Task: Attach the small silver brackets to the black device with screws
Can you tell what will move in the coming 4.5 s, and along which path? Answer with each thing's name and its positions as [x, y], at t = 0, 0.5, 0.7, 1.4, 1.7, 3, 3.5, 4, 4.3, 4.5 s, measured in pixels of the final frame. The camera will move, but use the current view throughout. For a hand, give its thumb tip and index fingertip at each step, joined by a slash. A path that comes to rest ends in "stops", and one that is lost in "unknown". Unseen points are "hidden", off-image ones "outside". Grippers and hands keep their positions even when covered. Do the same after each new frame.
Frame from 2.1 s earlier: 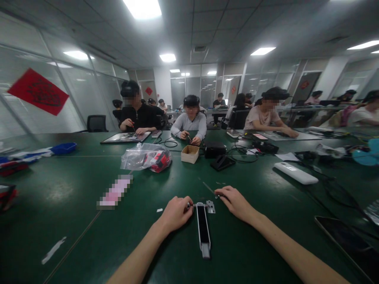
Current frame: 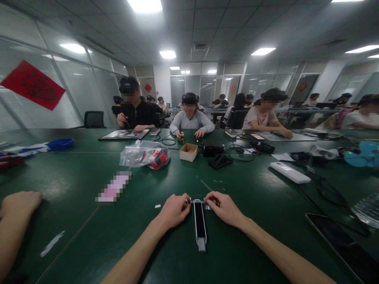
left hand: [189, 205]/[190, 204] [188, 205]/[190, 204] [189, 205]/[190, 203] [188, 206]/[191, 202] [186, 204]/[188, 197] [198, 209]/[197, 208] [193, 205]/[196, 202] [188, 203]/[189, 203] stops
right hand: [207, 201]/[206, 202] [208, 204]/[204, 202] [208, 204]/[204, 201] [224, 191]/[222, 190] [221, 190]/[219, 191] [203, 206]/[197, 205] [207, 201]/[203, 200] [210, 202]/[209, 204] stops

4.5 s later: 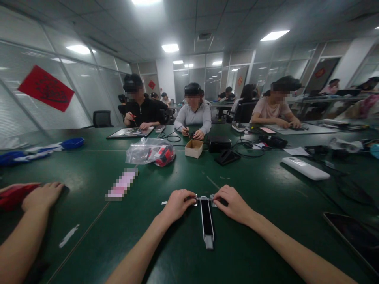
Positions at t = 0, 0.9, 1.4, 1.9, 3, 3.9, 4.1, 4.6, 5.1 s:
right hand: [215, 201]/[214, 202] [215, 201]/[214, 201] [215, 202]/[213, 201] [214, 201]/[212, 201] [214, 201]/[212, 201] [214, 202]/[212, 201] [214, 202]/[212, 201] [224, 192]/[221, 191] [225, 192]/[221, 190]

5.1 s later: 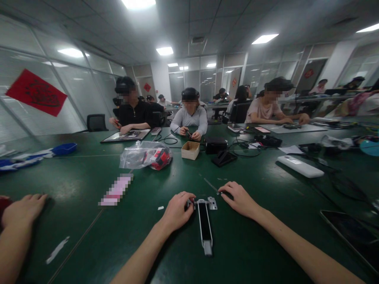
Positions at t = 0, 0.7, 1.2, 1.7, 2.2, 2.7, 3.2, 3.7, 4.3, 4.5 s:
right hand: [222, 194]/[219, 192] [215, 202]/[212, 201] [214, 204]/[211, 203] stops

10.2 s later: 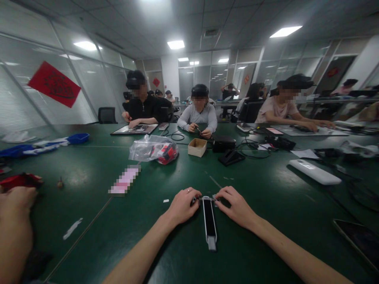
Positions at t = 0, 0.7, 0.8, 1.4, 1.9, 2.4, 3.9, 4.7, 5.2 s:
left hand: [197, 201]/[202, 198] [197, 200]/[202, 197] [197, 200]/[202, 197] [202, 199]/[203, 194] [211, 206]/[211, 203] [189, 195]/[192, 195] [196, 199]/[199, 199] stops
right hand: [218, 202]/[215, 200] [231, 187]/[227, 184] [232, 188]/[228, 183] [219, 194]/[218, 197] [213, 203]/[208, 208] [222, 194]/[218, 195] [219, 201]/[216, 200] stops

